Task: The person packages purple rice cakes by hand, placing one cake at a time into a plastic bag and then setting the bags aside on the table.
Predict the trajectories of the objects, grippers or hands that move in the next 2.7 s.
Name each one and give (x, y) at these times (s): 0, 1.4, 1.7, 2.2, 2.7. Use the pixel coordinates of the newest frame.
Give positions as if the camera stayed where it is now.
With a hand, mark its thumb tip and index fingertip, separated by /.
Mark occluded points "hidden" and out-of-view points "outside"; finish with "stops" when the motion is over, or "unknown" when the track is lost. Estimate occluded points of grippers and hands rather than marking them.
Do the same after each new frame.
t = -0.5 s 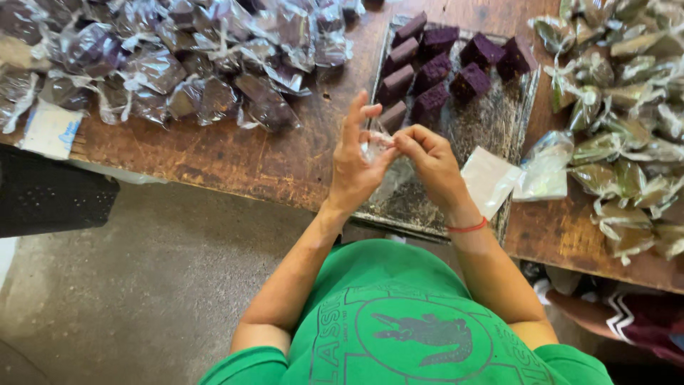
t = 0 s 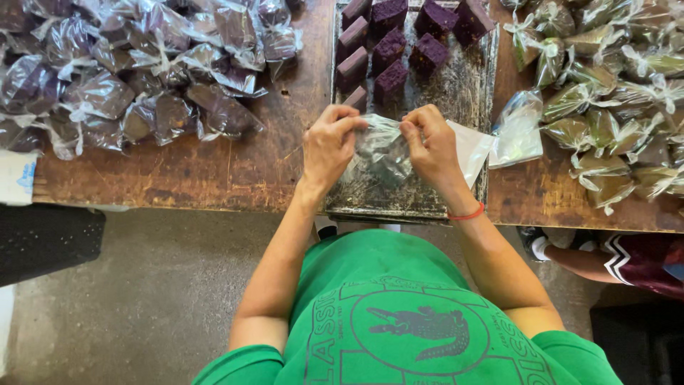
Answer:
clear plastic bag: (383, 148) (353, 188) (353, 187) (393, 137) (404, 134)
purple rice cake: (355, 101) (383, 138) (381, 131) (395, 133) (406, 137)
left hand: (352, 128)/(365, 122) (373, 153)/(388, 123) (375, 146)/(378, 102) (370, 141)/(368, 100) (384, 136)/(384, 124)
right hand: (406, 123)/(408, 125) (383, 145)/(391, 121) (379, 140)/(386, 122) (418, 155)/(418, 158) (430, 136)/(435, 144)

